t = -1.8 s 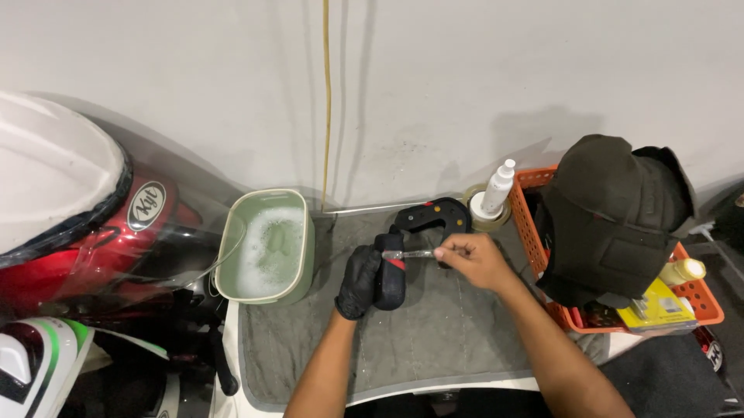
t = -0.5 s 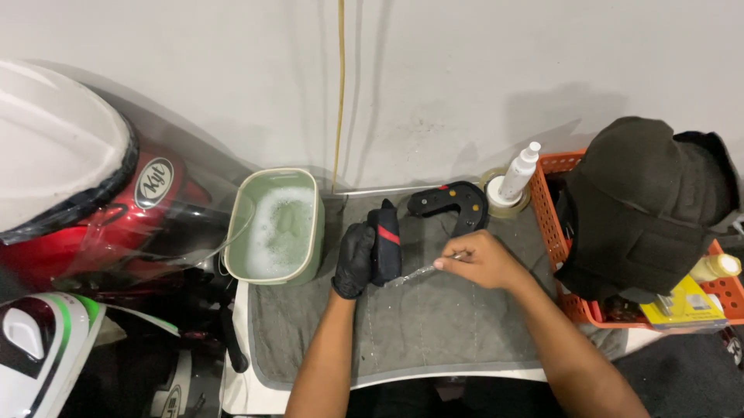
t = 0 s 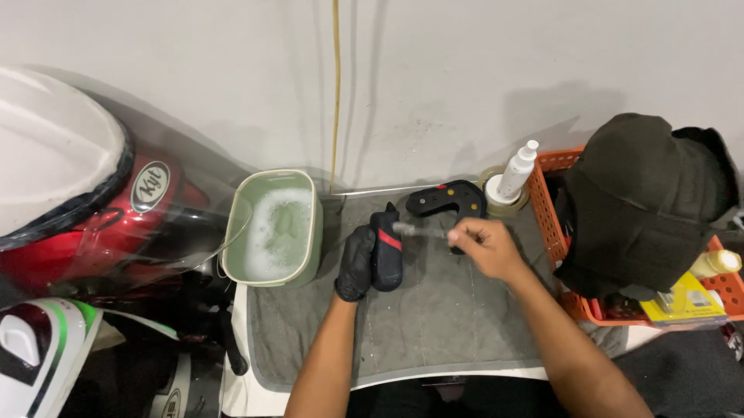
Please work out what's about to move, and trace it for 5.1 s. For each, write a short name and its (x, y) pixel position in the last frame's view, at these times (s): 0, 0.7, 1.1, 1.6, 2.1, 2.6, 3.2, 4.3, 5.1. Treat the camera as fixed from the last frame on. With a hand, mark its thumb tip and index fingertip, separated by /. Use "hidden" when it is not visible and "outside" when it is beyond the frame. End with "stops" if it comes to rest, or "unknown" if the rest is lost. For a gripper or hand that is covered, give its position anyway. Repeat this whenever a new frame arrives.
black helmet cheek pad with red stripe: (387, 250) (389, 251) (387, 249) (393, 251) (384, 250) (375, 248) (370, 251) (380, 247) (391, 257)
clear plastic toothbrush: (432, 232) (425, 272) (419, 284) (422, 270) (433, 231) (421, 282) (423, 246) (415, 278) (322, 223)
left hand: (368, 230)/(383, 249) (375, 230)/(386, 248) (377, 228)/(386, 245) (379, 234)/(382, 251) (367, 230)/(379, 244) (367, 243)/(364, 225) (360, 239)/(374, 234) (363, 232)/(376, 225) (370, 229)/(382, 224)
right hand: (449, 232)/(452, 247) (441, 266)/(451, 272) (436, 276)/(447, 284) (440, 264)/(456, 273) (456, 220)/(457, 243) (431, 273)/(446, 280) (445, 250)/(445, 255) (436, 272)/(428, 273) (347, 226)/(337, 216)

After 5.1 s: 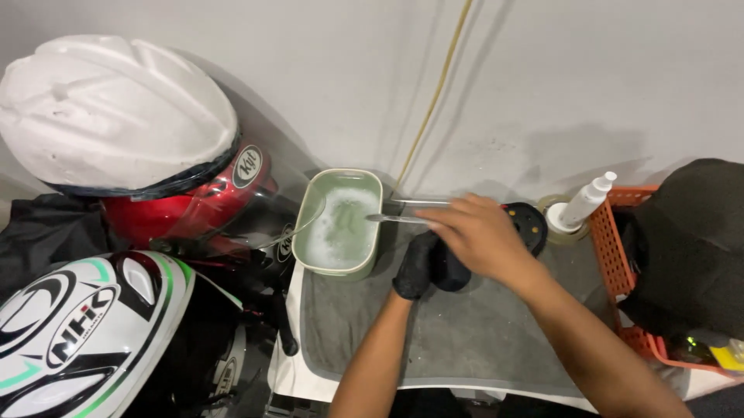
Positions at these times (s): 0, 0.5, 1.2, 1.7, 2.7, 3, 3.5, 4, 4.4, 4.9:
black helmet cheek pad with red stripe: (449, 266) (456, 268) (445, 244) (442, 255) (446, 253) (450, 258) (446, 254) (443, 257) (442, 253) (450, 259)
clear plastic toothbrush: (406, 219) (362, 215) (493, 206) (495, 242) (490, 276) (505, 235) (493, 278) (505, 238) (487, 285) (508, 232)
left hand: (432, 235)/(443, 233) (452, 241)/(458, 227) (428, 228)/(445, 229) (434, 240)/(445, 239) (436, 243)/(448, 237) (443, 246)/(455, 239) (435, 243)/(447, 235) (433, 239)/(448, 239) (431, 238)/(445, 235) (438, 245)/(453, 241)
right hand: (430, 225)/(421, 215) (374, 212)/(377, 215) (520, 203)/(509, 206) (521, 241)/(511, 243) (506, 271)/(505, 273) (526, 243)/(522, 237) (507, 274)/(507, 273) (524, 245)/(519, 239) (502, 279)/(501, 277) (527, 241)/(525, 233)

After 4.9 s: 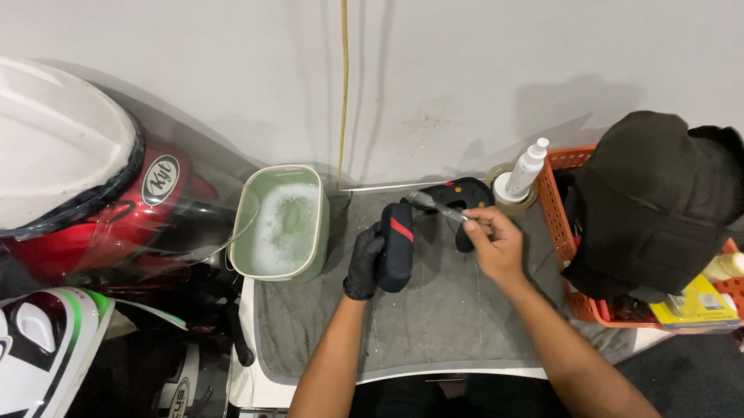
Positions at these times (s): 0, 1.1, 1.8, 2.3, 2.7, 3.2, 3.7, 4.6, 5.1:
black helmet cheek pad with red stripe: (396, 246) (399, 245) (397, 239) (400, 242) (395, 240) (383, 235) (391, 243) (393, 244) (398, 244)
clear plastic toothbrush: (449, 212) (443, 221) (436, 259) (438, 269) (434, 263) (437, 271) (441, 219) (445, 216) (446, 211)
left hand: (381, 234)/(398, 227) (389, 233)/(397, 223) (386, 231)/(392, 230) (380, 229)/(391, 228) (376, 228)/(390, 225) (365, 224)/(383, 222) (375, 221)/(393, 224) (379, 228)/(398, 229) (381, 229)/(399, 226)
right hand: (468, 219)/(466, 210) (464, 229)/(462, 221) (448, 258)/(450, 253) (451, 264)/(453, 258) (448, 260)/(448, 256) (448, 267)/(449, 262) (461, 227)/(459, 219) (463, 223)/(461, 214) (467, 220)/(464, 213)

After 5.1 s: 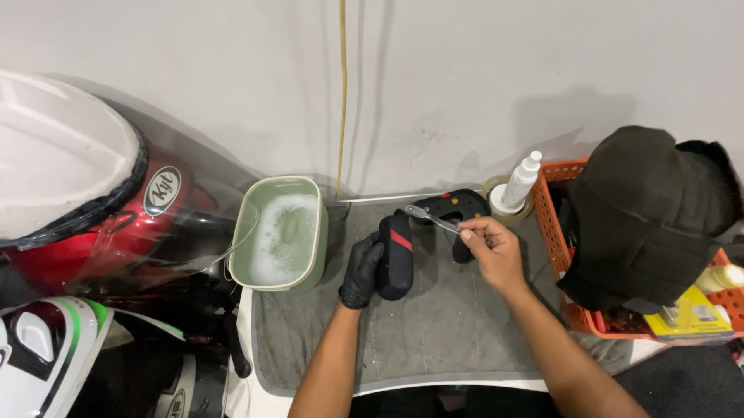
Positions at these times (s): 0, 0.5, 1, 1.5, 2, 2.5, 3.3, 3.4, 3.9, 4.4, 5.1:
clear plastic toothbrush: (443, 223) (439, 243) (441, 232) (445, 225) (434, 247) (419, 279) (428, 247) (416, 278) (423, 280) (420, 279) (431, 252)
left hand: (379, 240)/(397, 237) (380, 240)/(397, 237) (382, 240)/(399, 233) (385, 243)/(401, 241) (379, 238)/(396, 238) (397, 256)/(394, 243) (377, 236)/(396, 247) (377, 246)/(390, 245) (387, 256)/(386, 238) (375, 238)/(391, 238) (382, 239)/(397, 242)
right hand: (464, 232)/(461, 225) (456, 244)/(454, 238) (459, 237)/(455, 231) (462, 230)/(458, 222) (450, 249)/(450, 245) (436, 273)/(451, 285) (444, 254)/(463, 269) (433, 275)/(460, 285) (438, 274)/(467, 283) (437, 271)/(460, 285) (450, 253)/(464, 267)

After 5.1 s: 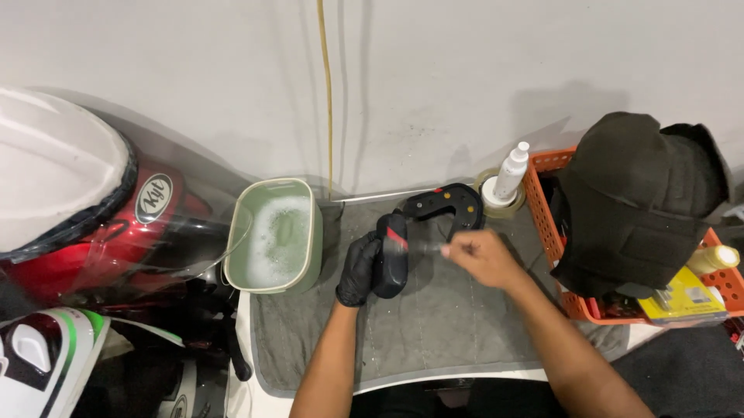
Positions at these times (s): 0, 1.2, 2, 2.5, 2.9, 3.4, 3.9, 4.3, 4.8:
clear plastic toothbrush: (425, 248) (428, 246) (432, 230) (431, 242) (432, 233) (427, 258) (427, 266) (426, 279) (432, 250)
right hand: (444, 249)/(459, 262) (449, 246)/(441, 240) (457, 238)/(448, 226) (452, 245)/(443, 238) (452, 239)/(443, 231) (446, 255)/(439, 252) (443, 260)/(437, 255) (443, 272)/(438, 268) (453, 251)/(445, 246)

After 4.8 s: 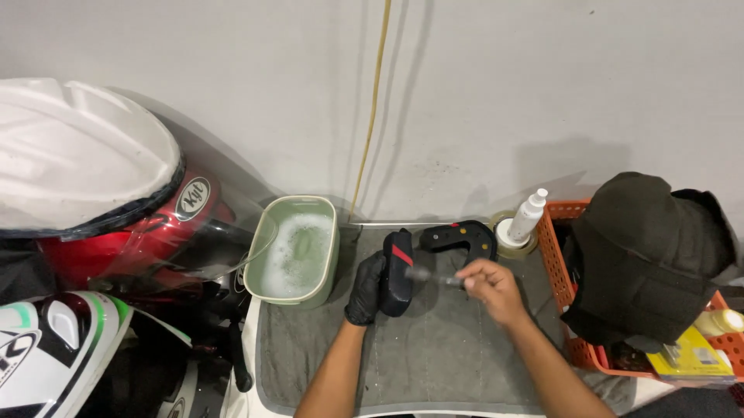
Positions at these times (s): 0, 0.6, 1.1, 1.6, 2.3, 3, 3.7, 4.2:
black helmet cheek pad with red stripe: (396, 273) (399, 278) (394, 278) (388, 269) (407, 279) (409, 295) (412, 278) (402, 282)
clear plastic toothbrush: (444, 279) (448, 262) (442, 261) (435, 265) (451, 292) (315, 240) (404, 206) (443, 256)
left hand: (384, 253)/(401, 261) (387, 260)/(405, 264) (384, 268)/(400, 267) (388, 263)/(404, 264) (394, 264)/(410, 265) (414, 268)/(408, 261) (405, 262)/(404, 257) (395, 265)/(393, 260)
right hand: (464, 281)/(457, 276) (471, 270)/(463, 265) (465, 274)/(456, 269) (457, 276)/(447, 272) (467, 287)/(462, 285) (326, 244)/(325, 240) (425, 202)/(418, 203) (465, 258)/(456, 254)

